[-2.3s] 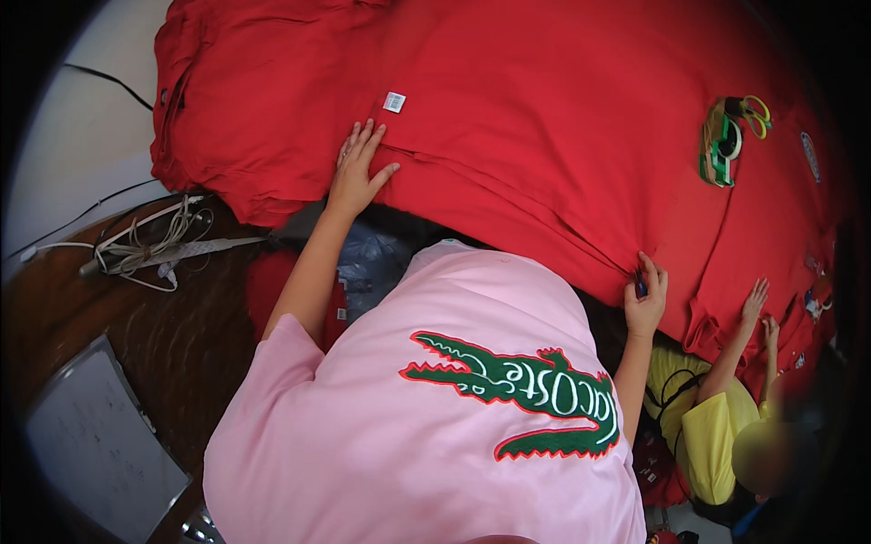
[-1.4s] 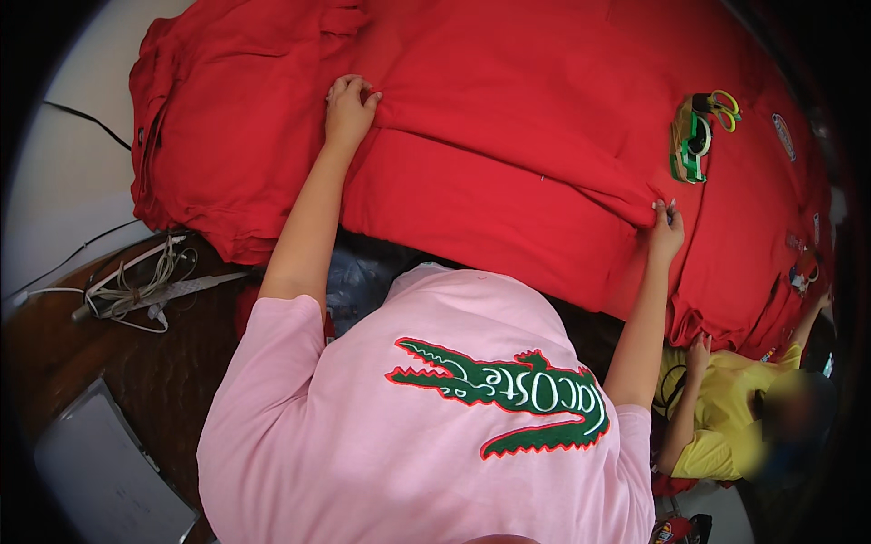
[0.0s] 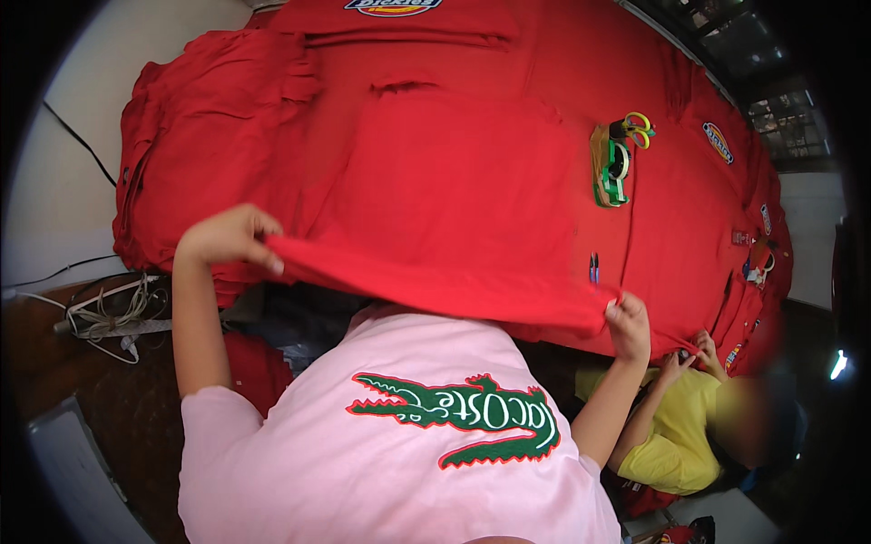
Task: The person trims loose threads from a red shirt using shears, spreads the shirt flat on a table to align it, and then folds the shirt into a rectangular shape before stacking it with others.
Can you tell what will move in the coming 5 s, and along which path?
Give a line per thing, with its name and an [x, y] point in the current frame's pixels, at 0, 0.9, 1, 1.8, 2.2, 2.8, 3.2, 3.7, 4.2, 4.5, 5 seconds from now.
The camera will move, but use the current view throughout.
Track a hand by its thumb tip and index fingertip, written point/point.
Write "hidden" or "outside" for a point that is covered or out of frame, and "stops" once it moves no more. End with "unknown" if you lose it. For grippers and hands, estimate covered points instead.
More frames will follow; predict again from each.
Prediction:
red sleeveless shirt: [449, 224] [463, 163] [463, 163] [388, 232] [338, 325] [276, 390] [179, 456] [247, 408] [234, 383] stops
left hand: [278, 267]/[283, 255] [418, 219]/[427, 175] [408, 222]/[431, 184] [120, 274]/[126, 253] [199, 346]/[214, 313] [240, 381]/[255, 370] [187, 474]/[182, 457] [265, 451]/[256, 454] [268, 395]/[241, 398] [299, 304]/[279, 283] [388, 236]/[375, 200]
right hand: [610, 307]/[609, 299] [519, 258]/[522, 215] [505, 254]/[494, 220] [693, 138]/[660, 126] [338, 235]/[338, 224] [265, 381]/[258, 369] [295, 338]/[293, 335] [319, 366]/[320, 363] [448, 310]/[453, 291] [574, 276]/[588, 263] [597, 259]/[605, 251]

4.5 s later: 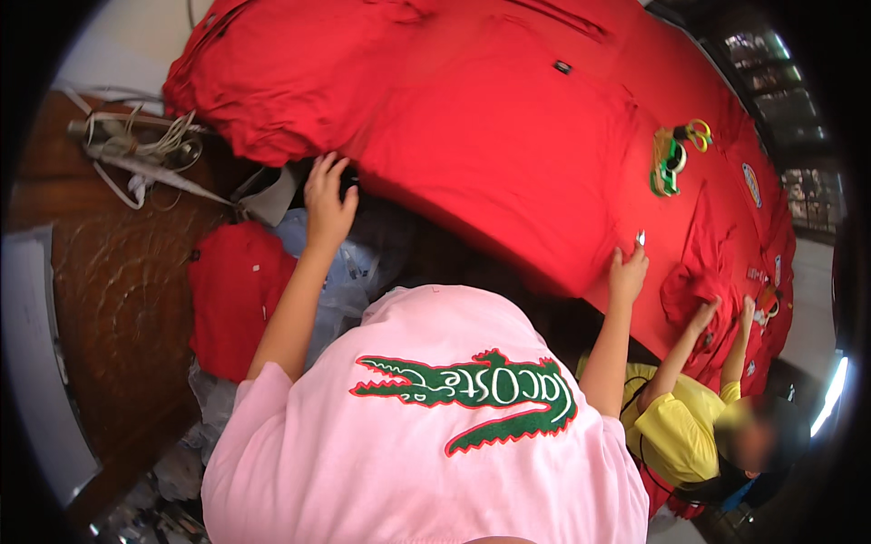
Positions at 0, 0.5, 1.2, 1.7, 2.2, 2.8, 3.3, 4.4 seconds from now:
red sleeveless shirt: [497, 150] [497, 150] [548, 117] [535, 116] [536, 81] [510, 144] [523, 151] [509, 131]
blue thread snips: [640, 245] [641, 243] [640, 118] [644, 126] [648, 135] [599, 231] [632, 184] [532, 150]
left hand: [353, 191]/[341, 161] [464, 155]/[463, 118] [511, 60]/[508, 36] [511, 36]/[506, 19] [499, 33]/[500, 29] [428, 132]/[433, 128] [457, 110]/[458, 102] [511, 126]/[511, 122]
right hand: [620, 250]/[634, 242] [641, 242]/[649, 237] [632, 116]/[642, 111] [656, 79]/[666, 88] [636, 130]/[640, 126] [590, 231]/[593, 224] [626, 186]/[633, 174] [520, 153]/[522, 153]

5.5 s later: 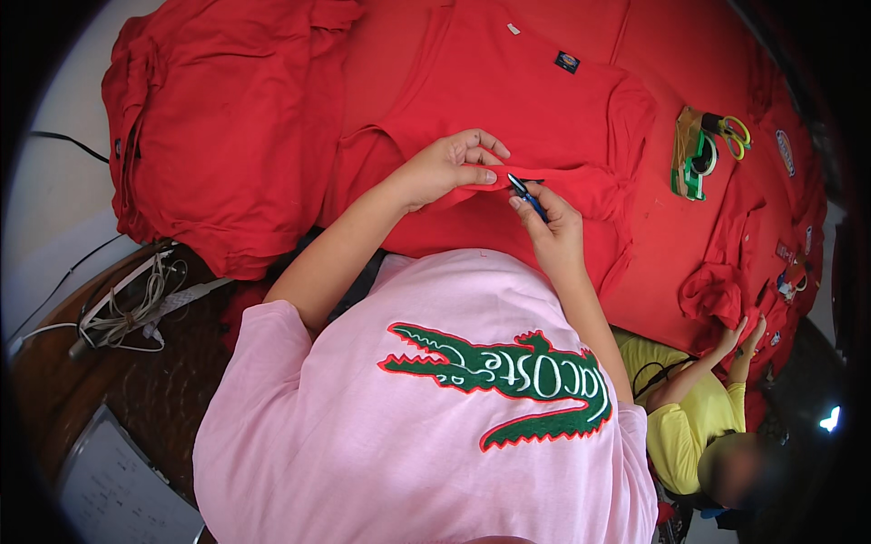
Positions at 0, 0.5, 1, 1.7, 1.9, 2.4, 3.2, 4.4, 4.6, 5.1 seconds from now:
red sleeveless shirt: [483, 207] [483, 220] [488, 219] [497, 228] [491, 223] [507, 223] [502, 172] [529, 205] [556, 151] [546, 110]
blue thread snips: [528, 197] [491, 161] [691, 288] [642, 261] [625, 253] [731, 306] [640, 259] [702, 310] [732, 230] [650, 240]
left hand: [495, 179]/[504, 158] [456, 243]/[469, 231] [467, 208]/[470, 199] [375, 182]/[380, 211] [434, 228]/[424, 237] [202, 8]/outside [362, 149]/[343, 138] [265, 162]/[291, 121] [314, 10]/outside [446, 136]/[464, 108]
right hand: [517, 199]/[520, 193] [489, 165]/[499, 150] [675, 277]/[681, 271] [615, 243]/[622, 236] [608, 249]/[619, 251] [705, 290]/[716, 294] [625, 242]/[626, 240] [684, 302]/[690, 279] [723, 210]/[722, 198] [640, 233]/[654, 213]

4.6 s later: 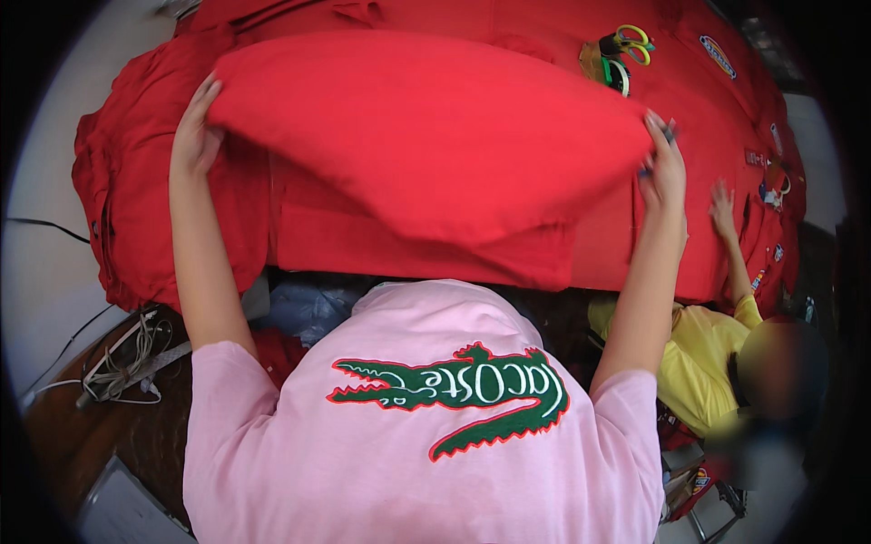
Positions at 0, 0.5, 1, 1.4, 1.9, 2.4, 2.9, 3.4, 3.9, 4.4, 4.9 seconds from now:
red sleeveless shirt: [435, 129] [429, 99] [410, 94] [412, 88] [413, 129] [411, 148] [435, 137] [428, 144] [423, 163] [412, 164] [426, 166]
blue thread snips: [666, 136] [584, 183] [584, 180] [586, 163] [595, 178] [602, 191] stops
left hand: [210, 87]/[219, 71] [353, 156]/[358, 126] [308, 150]/[305, 138] [272, 142]/[271, 136] [277, 153]/[276, 154] [264, 146]/[281, 148] [392, 142]/[389, 130] [415, 208]/[411, 204] [419, 240]/[416, 231] [419, 245]/[417, 236] [425, 232]/[420, 225]
right hand: [650, 121]/[647, 112] [576, 183]/[582, 157] [578, 170]/[580, 159] [577, 157]/[579, 146] [612, 171]/[610, 164] [604, 169]/[599, 167] [602, 178]/[614, 166] [525, 220]/[532, 212] [477, 155]/[482, 151] [471, 119]/[477, 118] [539, 262]/[544, 245]

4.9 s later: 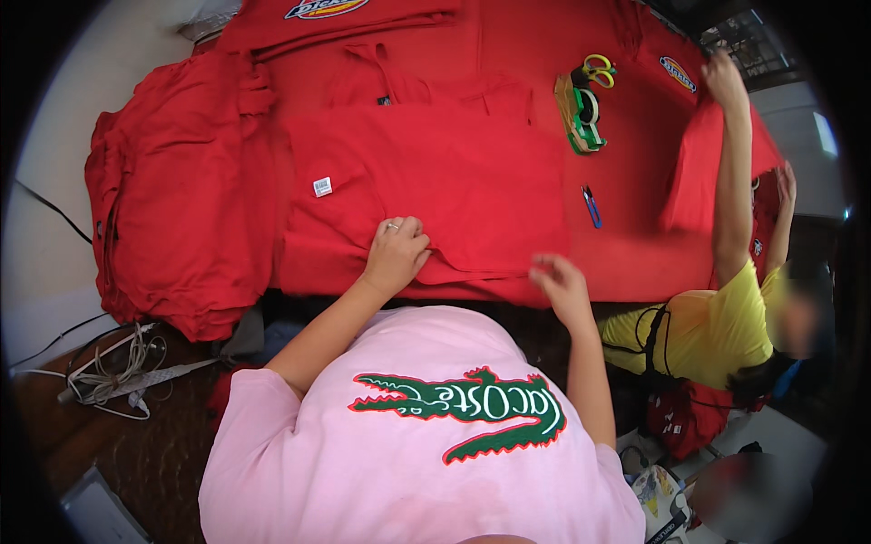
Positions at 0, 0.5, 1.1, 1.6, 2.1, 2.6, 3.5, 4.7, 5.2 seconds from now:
red sleeveless shirt: [429, 190] [422, 187] [412, 192] [429, 186] [475, 224] [280, 441] [618, 438] [486, 464] [428, 445]
left hand: [427, 254]/[423, 246] [414, 267]/[412, 253] [414, 267]/[411, 254] [417, 249]/[413, 242] [401, 308]/[411, 250] [415, 294]/[394, 234] [513, 443]/[505, 394] [103, 357]/[85, 339] unknown
right hand: [534, 278]/[538, 263] [573, 181]/[570, 182] [472, 151]/[477, 152] [543, 330]/[557, 306] [533, 174]/[535, 159] outside [733, 383]/[720, 389] unknown

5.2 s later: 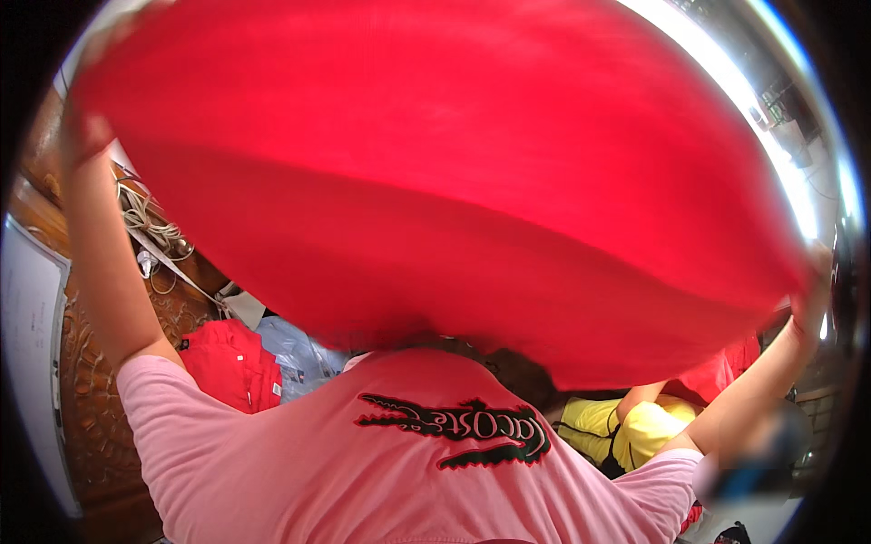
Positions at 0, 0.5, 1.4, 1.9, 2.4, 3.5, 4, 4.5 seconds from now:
red sleeveless shirt: [442, 184] [446, 214] [448, 231] [462, 236] [454, 242] [449, 247] stops
blue thread snips: [572, 270] [572, 270] [572, 270] [574, 256] [537, 316] [523, 328] stops

